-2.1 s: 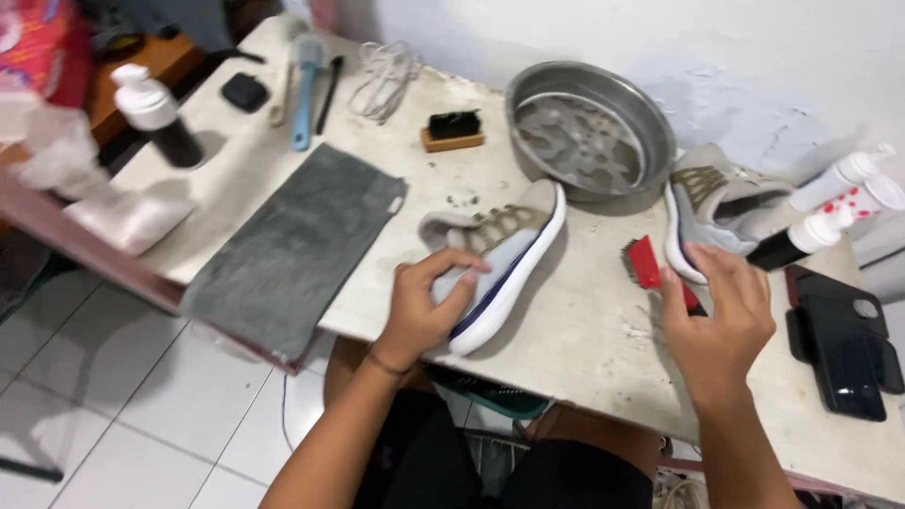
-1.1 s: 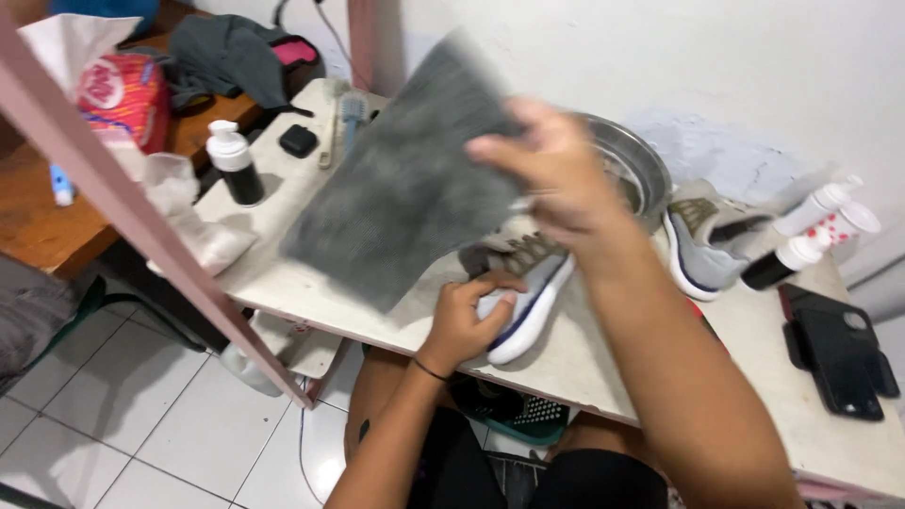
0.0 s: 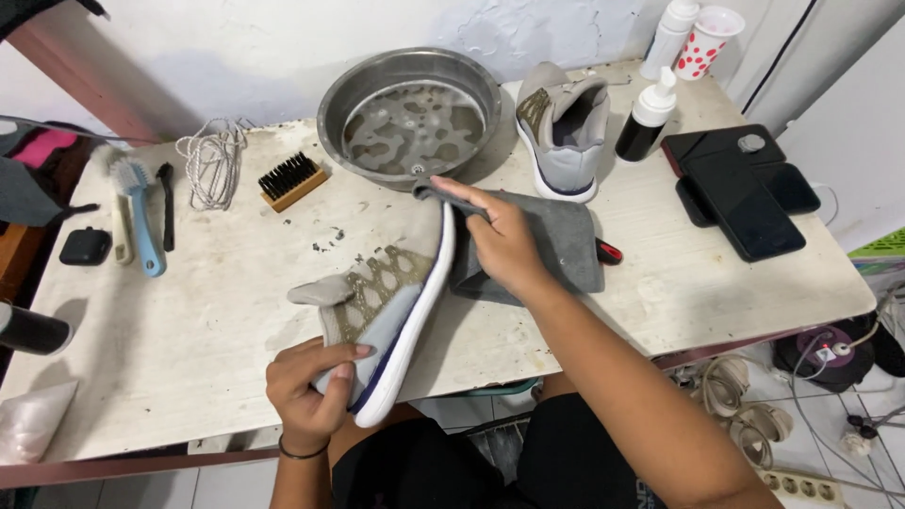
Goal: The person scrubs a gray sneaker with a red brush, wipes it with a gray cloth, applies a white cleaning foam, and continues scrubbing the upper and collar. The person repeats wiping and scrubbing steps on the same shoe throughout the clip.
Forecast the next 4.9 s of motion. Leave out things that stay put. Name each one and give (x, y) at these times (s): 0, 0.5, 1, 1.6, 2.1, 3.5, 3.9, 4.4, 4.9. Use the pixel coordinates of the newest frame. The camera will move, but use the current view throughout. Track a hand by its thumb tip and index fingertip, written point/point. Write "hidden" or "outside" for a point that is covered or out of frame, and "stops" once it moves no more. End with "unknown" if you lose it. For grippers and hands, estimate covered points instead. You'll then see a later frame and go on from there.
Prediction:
gray sneaker with white sole: (389, 304) (375, 304) (370, 293) (368, 292) (366, 298) (371, 291) (371, 289) (374, 300) (350, 291)
gray cloth: (537, 243) (520, 246) (491, 288) (452, 346) (470, 346) (446, 317) (453, 309) (498, 248) (427, 317)
left hand: (344, 359)/(365, 351) (344, 341)/(365, 329) (338, 338)/(364, 329) (335, 339)/(362, 331) (326, 338)/(354, 332) (332, 341)/(358, 332) (336, 340)/(360, 334) (333, 341)/(358, 331) (313, 344)/(339, 327)
right hand: (475, 219)/(434, 181) (451, 256)/(416, 234) (397, 346)/(379, 327) (351, 449)/(338, 417) (464, 435)/(427, 370) (361, 387)/(348, 391) (374, 378)/(364, 384) (548, 214)/(552, 172) (365, 421)/(337, 404)

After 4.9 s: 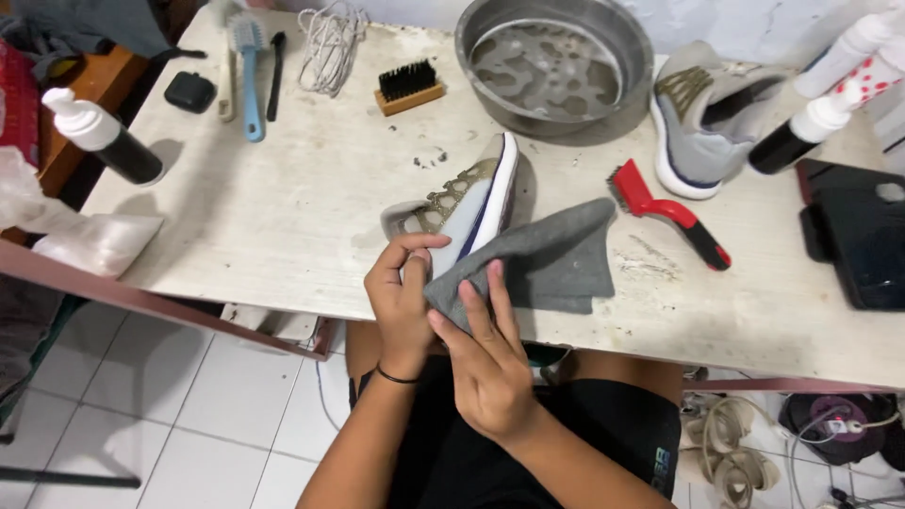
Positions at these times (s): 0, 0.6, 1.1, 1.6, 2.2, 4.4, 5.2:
gray sneaker with white sole: (467, 212) (443, 222) (414, 213) (422, 197) (420, 192) hidden (511, 249)
gray cloth: (537, 262) (549, 282) (536, 280) (528, 262) (532, 254) (325, 111) (387, 196)
left hand: (416, 253)/(444, 245) (371, 237)/(391, 220) (384, 254)/(404, 240) (418, 255)/(436, 247) (414, 255)/(430, 245) unknown
right hand: (456, 339)/(438, 314) (570, 300)/(589, 262) (510, 369)/(510, 321) (470, 302)/(459, 265) (458, 266)/(467, 212) (452, 75)/(464, 40) (686, 234)/(688, 209)

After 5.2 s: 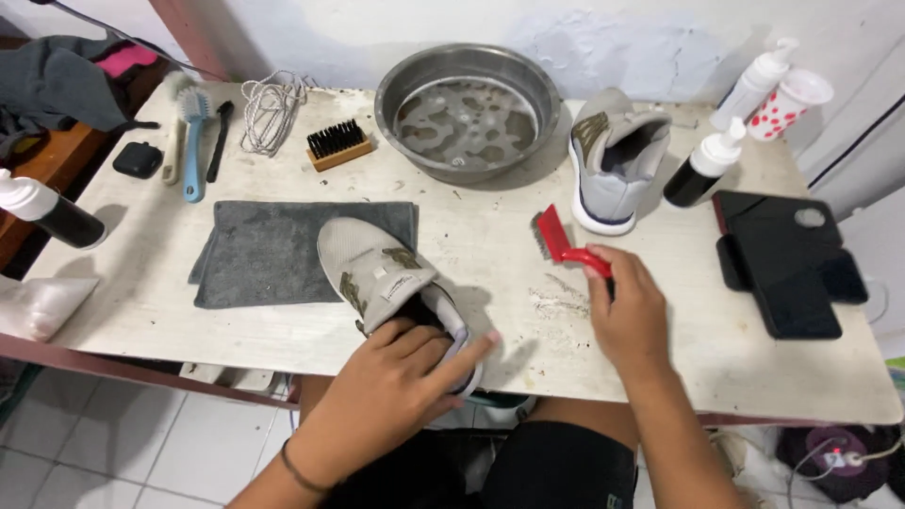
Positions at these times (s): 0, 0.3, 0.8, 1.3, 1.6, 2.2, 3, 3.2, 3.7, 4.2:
gray sneaker with white sole: (396, 294) (408, 289) (408, 244) (437, 163) (426, 177) (452, 189) (479, 234) (496, 212) (505, 195) (505, 195)
red brush with black grip: (577, 254) (591, 250) (598, 252) (609, 252) stops
black foam bottle with white pump: (704, 165) (704, 165) (704, 165) (709, 148) (687, 182) (550, 277) (584, 308) hidden hidden hidden
left hand: (458, 401)/(487, 330) (459, 365)/(471, 315) (510, 275)/(523, 246) (494, 191)/(477, 157) (485, 216)/(467, 184) (512, 232)/(501, 206) (517, 306)/(530, 306) (532, 300)/(545, 293) (538, 263)/(568, 269) (543, 314)/(564, 275)
right hand: (590, 270)/(591, 246) (603, 263)/(605, 243) (594, 267)/(604, 243) (681, 148)/(756, 102) (686, 180)/(740, 132) (524, 273)/(533, 230) (565, 252)/(503, 243) (563, 251)/(505, 237) (566, 263)/(517, 227) (577, 254)/(543, 204)

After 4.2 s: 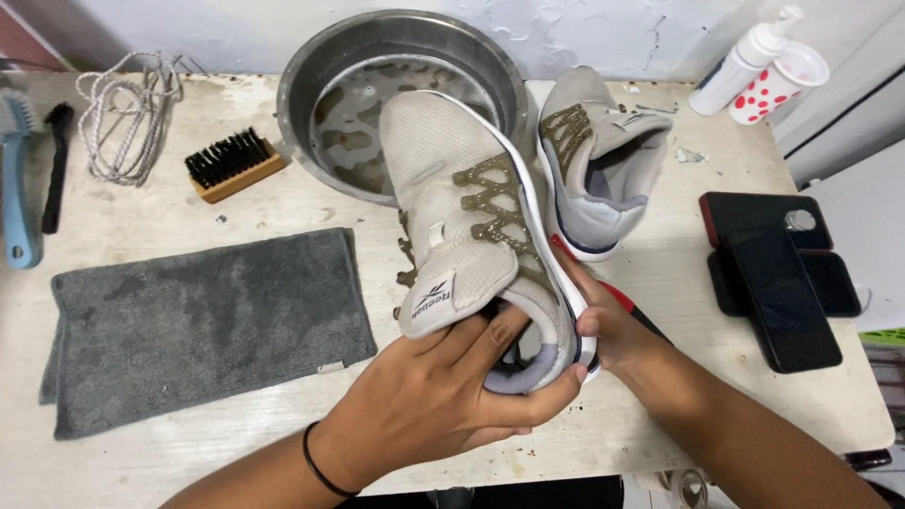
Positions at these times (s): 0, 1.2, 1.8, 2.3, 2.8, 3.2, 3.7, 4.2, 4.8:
gray sneaker with white sole: (481, 240) (556, 181) (548, 195) (554, 177) (537, 192) (512, 206) (379, 256) (392, 264) (396, 269)
black foam bottle with white pump: hidden (585, 326) (588, 313) (568, 354) (571, 339) (574, 326) (577, 309) (546, 323) (546, 342)
left hand: (545, 406)/(577, 374) (541, 412)/(515, 278) (507, 359)/(490, 218) (537, 402)/(525, 299) (540, 382)/(517, 290) (534, 371)/(544, 336) (497, 357)/(413, 353) (508, 326)/(415, 335) (505, 314)/(417, 328)
right hand: (582, 322)/(522, 231) (536, 351)/(599, 220) (530, 350)/(606, 238) (575, 334)/(586, 202) (572, 335)/(573, 199) (570, 330)/(539, 214) (586, 325)/(584, 242) (519, 348)/(523, 282) (510, 351)/(525, 309)

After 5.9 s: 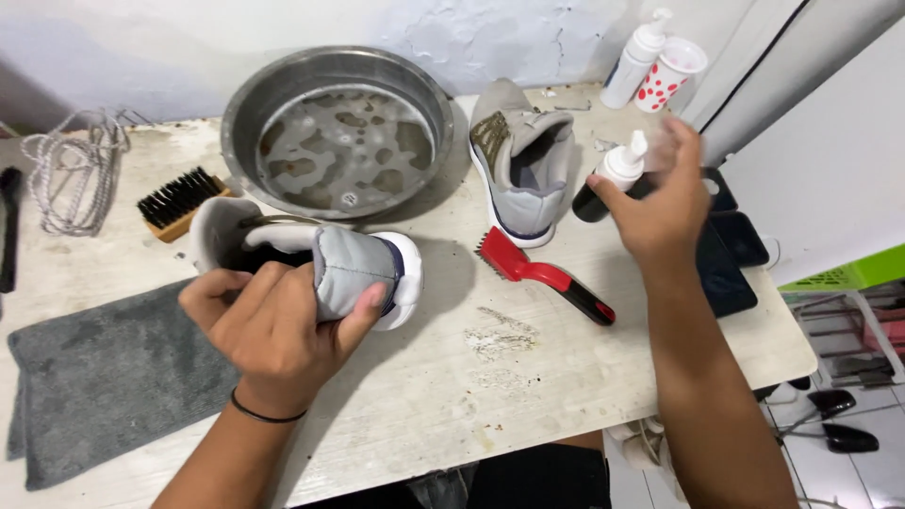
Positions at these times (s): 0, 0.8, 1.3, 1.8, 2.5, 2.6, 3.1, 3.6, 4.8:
gray sneaker with white sole: (318, 262) (261, 253) (293, 247) (286, 258) (302, 263) (306, 265) (296, 259) (305, 259) (297, 255)
red brush with black grip: (544, 274) (474, 254) (448, 292) (447, 313) (457, 285) (457, 315) (463, 287) (467, 277) (457, 291)
left hand: (383, 287)/(312, 305) (340, 252)/(300, 266) (342, 254)/(309, 279) (344, 264)/(312, 284) (342, 278)/(308, 301) (348, 284)/(314, 304) (358, 286)/(327, 302) (357, 286)/(324, 305) (373, 248)/(335, 283)
right hand: (603, 171)/(661, 126) (488, 274)/(471, 250) (473, 305)/(467, 295) (471, 314)/(460, 301) (475, 305)/(470, 297) (478, 307)/(469, 299) (481, 306)/(467, 291) (480, 298)/(470, 283) (478, 301)/(474, 281)

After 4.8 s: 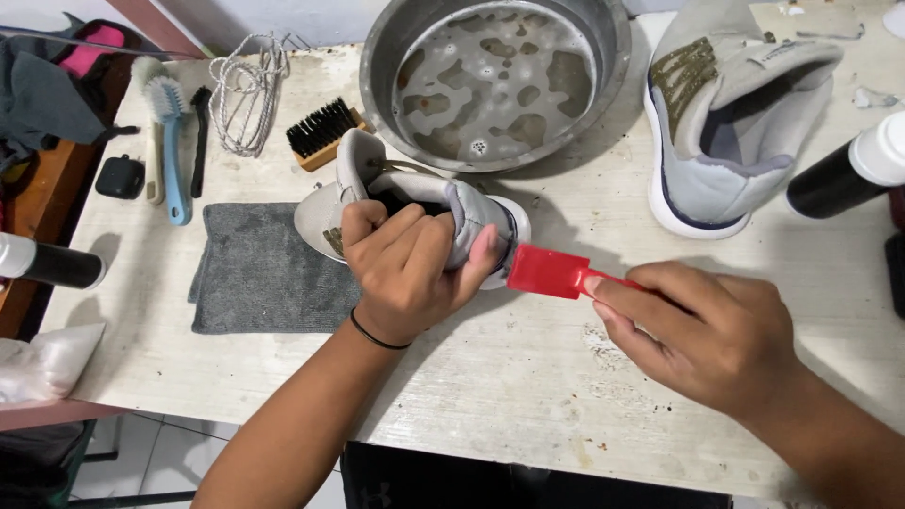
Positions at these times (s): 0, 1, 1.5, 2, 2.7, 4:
red brush with black grip: (588, 281) (596, 268) (586, 276) (586, 277) (593, 263) (582, 312)
left hand: (496, 220)/(448, 251) (517, 168)/(471, 216) (507, 164)/(467, 210) (500, 164)/(462, 216) (504, 167)/(463, 217) (439, 189)/(419, 245)
right hand: (612, 298)/(613, 275) (619, 278)/(611, 267) (611, 295)/(615, 280) (615, 300)/(617, 280) (608, 291)/(598, 275) (603, 312)/(612, 300)

